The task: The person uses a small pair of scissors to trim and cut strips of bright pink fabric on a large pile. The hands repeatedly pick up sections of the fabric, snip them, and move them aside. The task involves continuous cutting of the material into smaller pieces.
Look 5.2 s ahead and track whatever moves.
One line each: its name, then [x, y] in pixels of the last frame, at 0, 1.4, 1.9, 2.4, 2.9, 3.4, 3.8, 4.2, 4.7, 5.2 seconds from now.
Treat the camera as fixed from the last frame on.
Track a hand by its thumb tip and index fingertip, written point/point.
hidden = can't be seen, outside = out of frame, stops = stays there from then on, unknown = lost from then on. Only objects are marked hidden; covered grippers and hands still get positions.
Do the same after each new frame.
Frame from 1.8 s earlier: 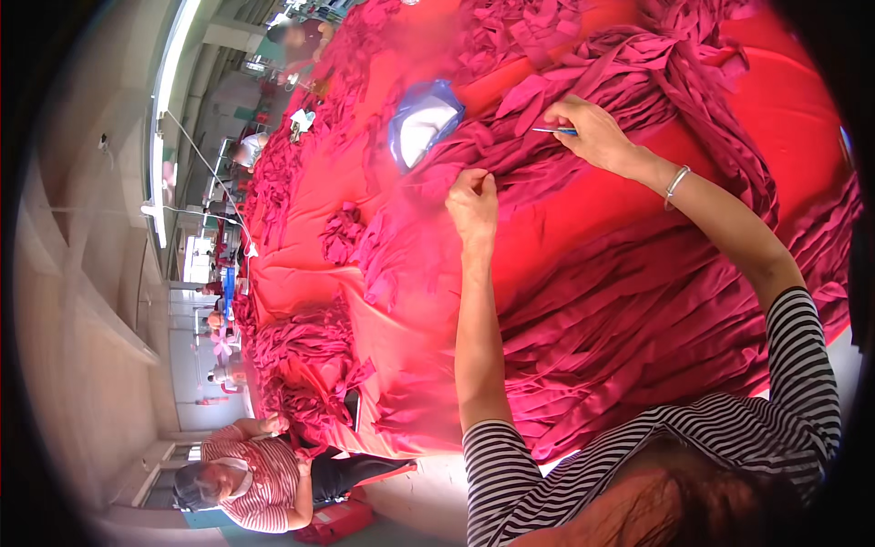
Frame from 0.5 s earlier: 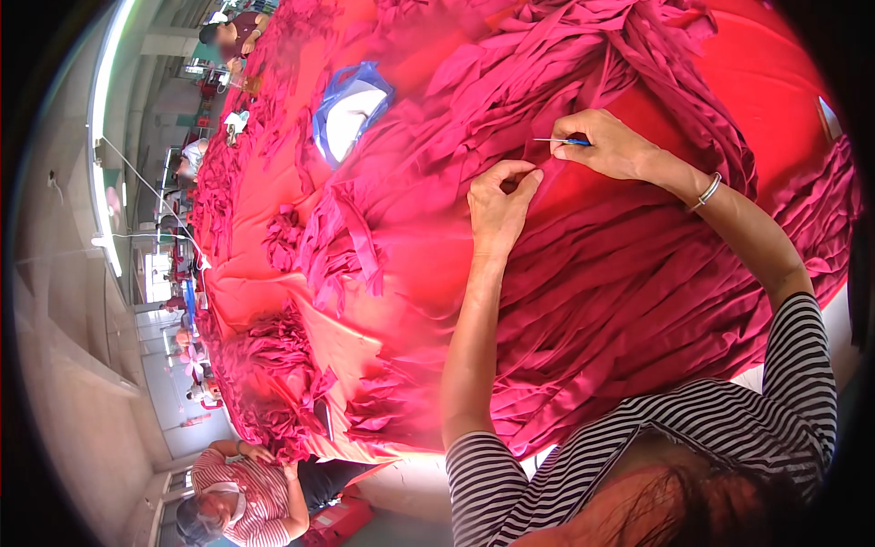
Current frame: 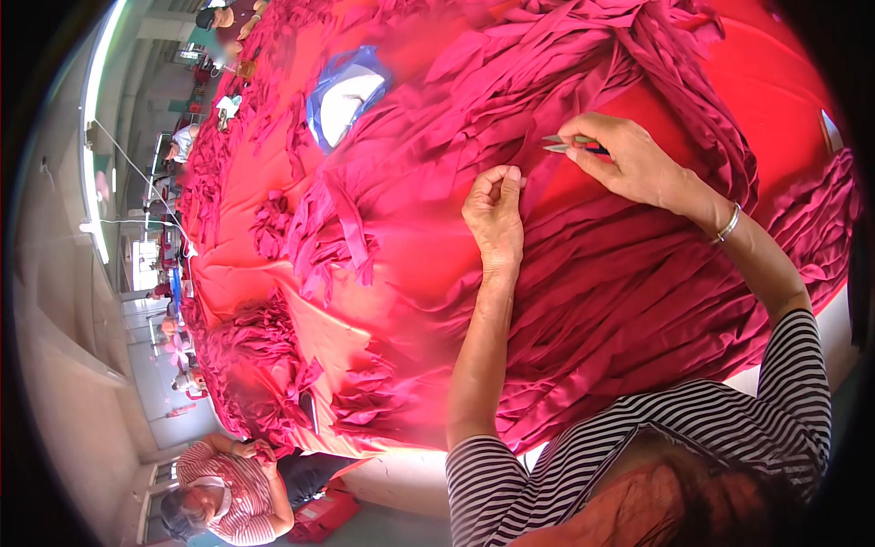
small blue-handled thread snips: [571, 145] [587, 128] [571, 127] [586, 149] [582, 143] [577, 165] [589, 145] [620, 136] [652, 188] [624, 144]
pink fabric strip: [539, 170] [551, 175] [561, 152] [572, 167] [572, 165] [574, 177] [577, 170] [574, 179] [612, 223] hidden
left hand: [515, 171]/[514, 168] [460, 197]/[461, 195] [555, 164]/[547, 155] [562, 181]/[544, 138] [564, 179]/[538, 134] [564, 179]/[534, 133] [572, 184]/[539, 140] [542, 198]/[535, 184] [592, 263]/[590, 246] [544, 170]/[529, 150]
right hand: [574, 157]/[566, 136] [600, 133]/[594, 125] [573, 134]/[562, 119] [589, 155]/[586, 146] [591, 151]/[586, 140] [587, 169]/[581, 160] [585, 150]/[576, 132] [608, 144]/[612, 145] [648, 198]/[655, 192] [620, 163]/[625, 155]

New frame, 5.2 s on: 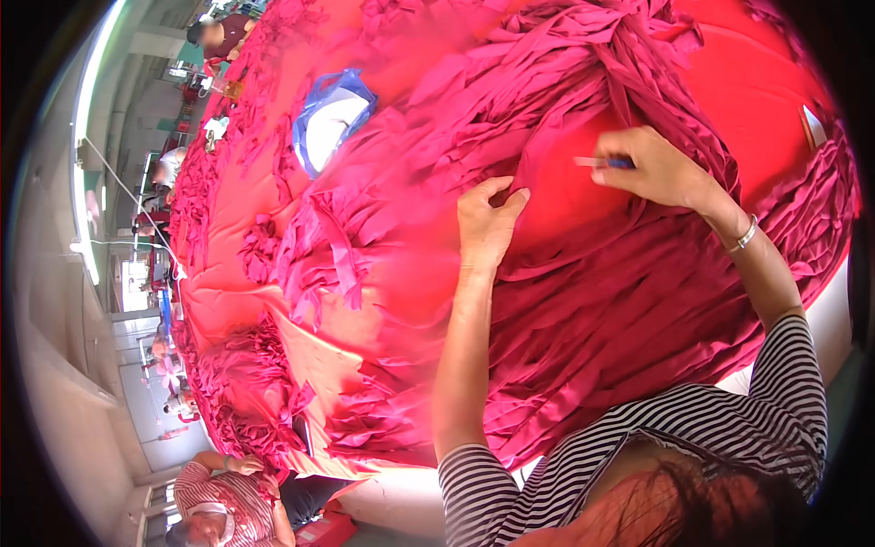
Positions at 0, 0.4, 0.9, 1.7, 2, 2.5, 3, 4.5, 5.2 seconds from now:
small blue-handled thread snips: [606, 161] [555, 172] [545, 184] [573, 152] [553, 165] [551, 167] [554, 176] [553, 158] [600, 169]
pink fabric strip: [525, 171] [535, 196] [531, 204] [542, 182] [541, 177] [543, 177] [542, 185] [537, 168] [585, 197]
left hand: [527, 191]/[513, 171] [526, 181]/[518, 174] [508, 186]/[508, 192] [516, 177]/[502, 168] [537, 179]/[528, 177] [538, 183]/[525, 177] [536, 184]/[524, 186] [541, 174]/[523, 147] [574, 214]/[564, 201]
right hand: [601, 180]/[607, 172] [560, 183]/[554, 168] [555, 187]/[545, 176] [582, 158]/[574, 148] [565, 171]/[556, 160] [563, 170]/[556, 163] [563, 182]/[554, 170] [560, 164]/[552, 155] [598, 180]/[594, 161]

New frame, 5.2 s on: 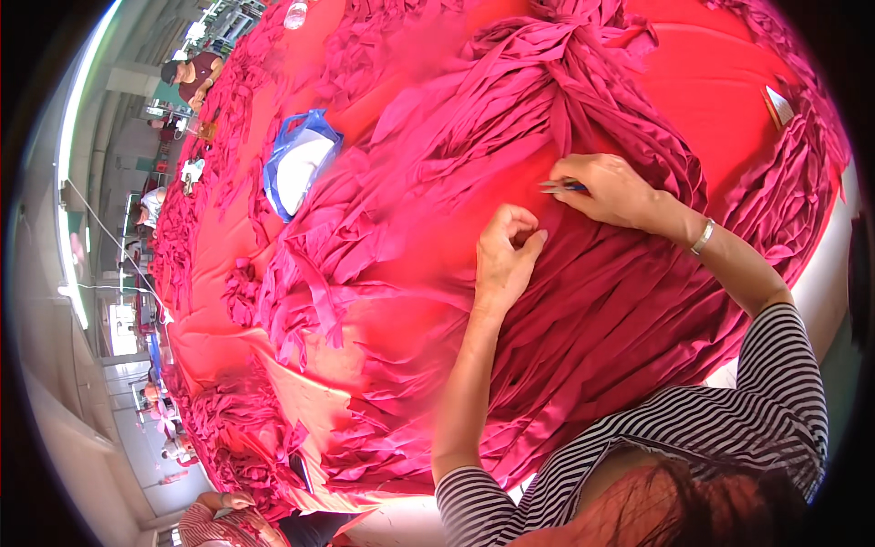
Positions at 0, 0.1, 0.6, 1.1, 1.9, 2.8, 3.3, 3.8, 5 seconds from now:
small blue-handled thread snips: [563, 186] [579, 190] [650, 184] [514, 139] [536, 163] [554, 183] [551, 184] [536, 192] [516, 163]
pink fabric strip: [551, 216] [558, 223] [535, 254] hidden hidden hidden hidden hidden hidden
pink fabric strip: hidden hidden hidden [468, 162] [487, 190] [519, 193] [527, 198] [506, 207] [502, 200]
left hand: [542, 233]/[531, 222] [546, 236]/[539, 226] [427, 326]/[415, 332] [435, 191]/[429, 173] [455, 212]/[449, 199] [503, 201]/[503, 185] [512, 197]/[507, 186] [484, 212]/[482, 211] [461, 225]/[462, 228]
right hand: [562, 197]/[557, 179] [577, 199]/[571, 179] [654, 189]/[657, 181] [509, 153]/[510, 141] [533, 170]/[530, 158] [558, 183]/[556, 178] [556, 187]/[553, 181] [537, 205]/[532, 188] [524, 172]/[524, 167]

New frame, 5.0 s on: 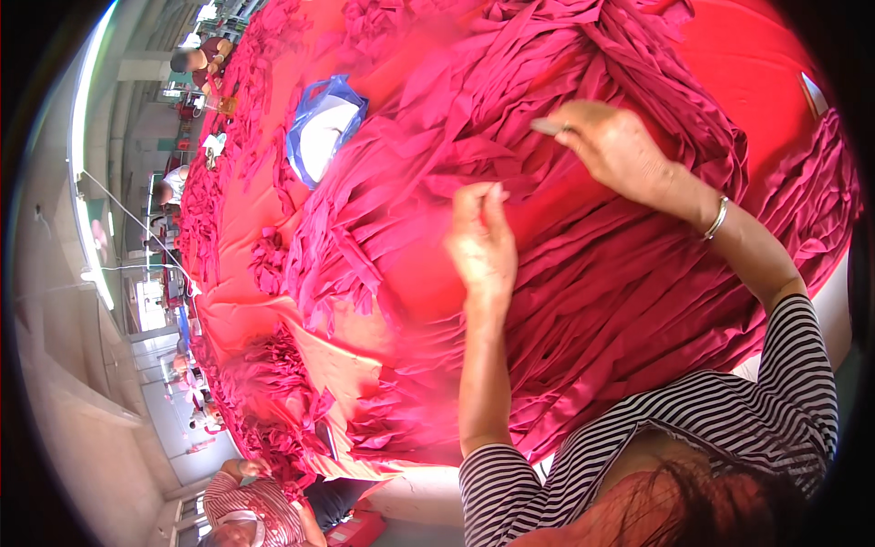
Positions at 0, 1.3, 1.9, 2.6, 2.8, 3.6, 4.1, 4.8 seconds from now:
small blue-handled thread snips: [552, 126] [576, 138] [590, 104] [681, 140] [681, 140] [546, 153] [562, 142] [519, 166]
pink fabric strip: [537, 164] [555, 150] [557, 151] [550, 176] [553, 174] hidden hidden hidden
pink fabric strip: hidden hidden hidden hidden hidden [519, 166] [532, 153] [509, 183]
left hand: [493, 190]/[495, 193] [557, 160]/[543, 136] [525, 152]/[497, 104] [437, 228]/[421, 210] [451, 246]/[440, 227] [508, 167]/[496, 168] [523, 161]/[514, 150] [499, 186]/[494, 182]
right hand: [561, 135]/[561, 131] [581, 144]/[572, 132] [579, 123]/[571, 106] [683, 150]/[687, 141] [689, 148]/[690, 139] [545, 160]/[552, 155] [556, 150]/[559, 144] [541, 173]/[522, 154]

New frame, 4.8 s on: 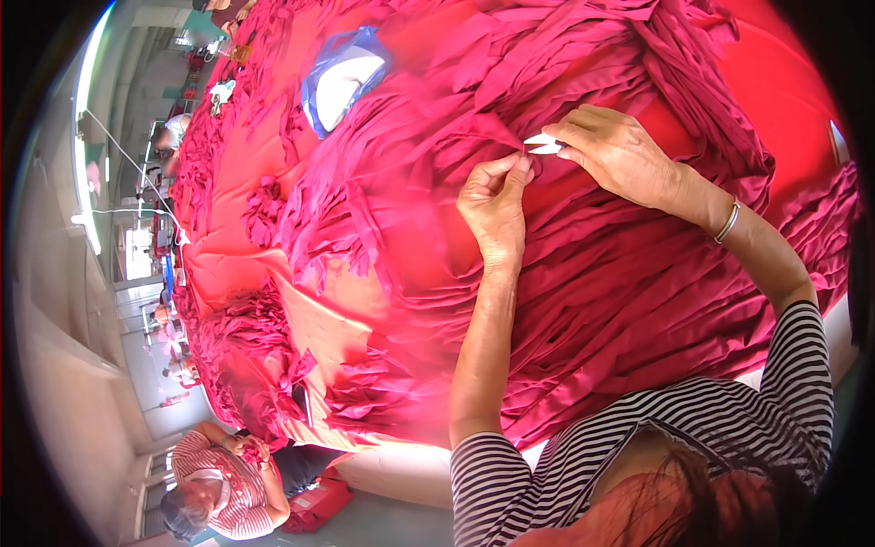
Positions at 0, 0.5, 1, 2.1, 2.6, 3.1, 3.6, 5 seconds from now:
small blue-handled thread snips: [548, 144] [537, 144] [539, 150] [578, 192] [559, 169] [509, 206] [493, 201] [498, 207]
pink fabric strip: [535, 159] [538, 155] [542, 156] [521, 221] hidden hidden hidden hidden
left hand: [522, 160]/[518, 155] [537, 164]/[531, 155] [541, 163]/[535, 152] [481, 228]/[476, 217] [475, 202]/[465, 192] [494, 218]/[474, 204] [474, 212]/[468, 205] [497, 220]/[474, 210]
right hand: [569, 155]/[553, 132] [556, 157]/[542, 132] [569, 153]/[545, 138] [563, 209]/[563, 194] [549, 196]/[556, 194] [519, 204]/[526, 222] [499, 201]/[515, 215] [505, 216]/[509, 206]

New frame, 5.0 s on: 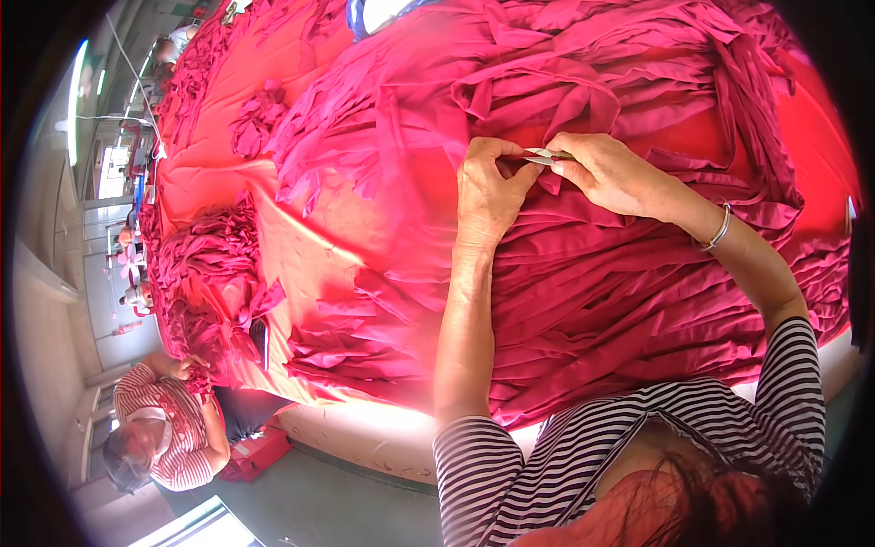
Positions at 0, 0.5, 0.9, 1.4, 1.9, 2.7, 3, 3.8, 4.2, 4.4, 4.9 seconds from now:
small blue-handled thread snips: [548, 156] [551, 148] [553, 173] [598, 220] [625, 131] [635, 108] [640, 107] [688, 180] [682, 189] [678, 193] [661, 204]
pink fabric strip: [547, 174] [549, 170] [529, 157] [550, 173] [580, 199] hidden hidden hidden hidden hidden hidden
pink fabric strip: hidden hidden hidden hidden hidden [598, 119] [600, 124] [638, 139] [656, 161] [653, 167] [622, 195]
left hand: [542, 169]/[518, 153] [539, 166]/[517, 152] [513, 146]/[511, 140] [475, 149]/[497, 125] [580, 184]/[555, 181] [501, 166]/[496, 157] [581, 172]/[586, 153] [607, 113]/[609, 110] [648, 140]/[630, 134] [652, 151]/[641, 145] [605, 177]/[602, 167]
right hand: [554, 167]/[558, 159] [556, 151]/[550, 144] [548, 198]/[540, 154] [609, 225]/[597, 195] [616, 140]/[606, 126] [629, 129]/[624, 116] [633, 122]/[635, 115] [684, 177]/[685, 166] [680, 187]/[680, 175] [678, 193]/[677, 179] [672, 198]/[651, 229]

